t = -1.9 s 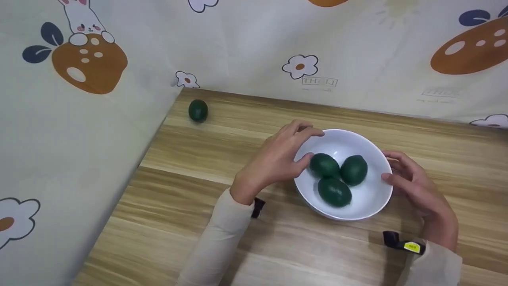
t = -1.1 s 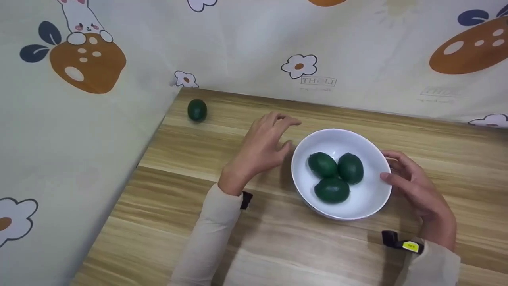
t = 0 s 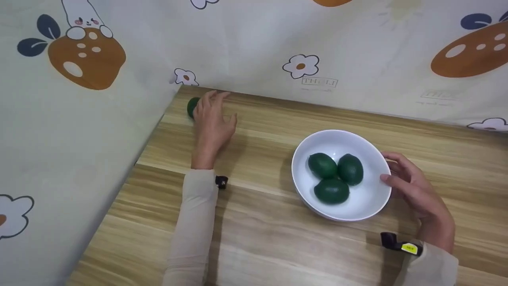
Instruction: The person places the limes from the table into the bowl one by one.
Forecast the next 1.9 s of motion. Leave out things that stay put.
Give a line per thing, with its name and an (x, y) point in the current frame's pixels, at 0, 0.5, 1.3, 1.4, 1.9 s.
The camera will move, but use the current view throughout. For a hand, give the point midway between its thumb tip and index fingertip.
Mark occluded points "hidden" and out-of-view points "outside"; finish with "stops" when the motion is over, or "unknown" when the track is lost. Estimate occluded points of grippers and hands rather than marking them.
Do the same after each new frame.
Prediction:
left hand: (229, 106) (226, 105) (222, 105) stops

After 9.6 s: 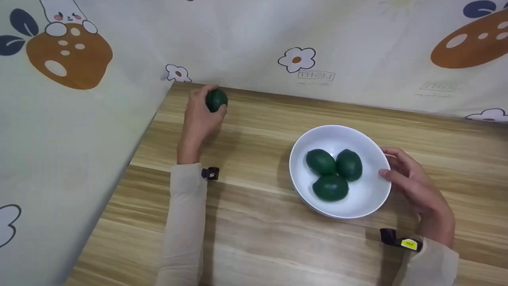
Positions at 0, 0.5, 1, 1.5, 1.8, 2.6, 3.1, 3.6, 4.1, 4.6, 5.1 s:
dark green lime: (216, 100) (222, 101) (225, 100) (232, 101) (233, 102) (245, 106) (255, 107) (264, 110) (270, 110) (277, 114) (287, 120)
left hand: (219, 99) (224, 99) (228, 99) (235, 100) (238, 100) (248, 104) (259, 106) (268, 110) (273, 110) (280, 114) (292, 122)

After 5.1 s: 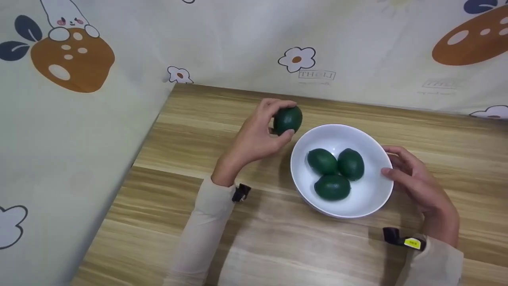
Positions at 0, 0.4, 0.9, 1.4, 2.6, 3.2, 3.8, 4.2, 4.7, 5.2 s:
dark green lime: (287, 120) (292, 124) (299, 131) (306, 138) (315, 148) (314, 182) stops
left hand: (292, 122) (297, 126) (304, 133) (312, 142) (320, 153) (321, 148) (316, 142) stops

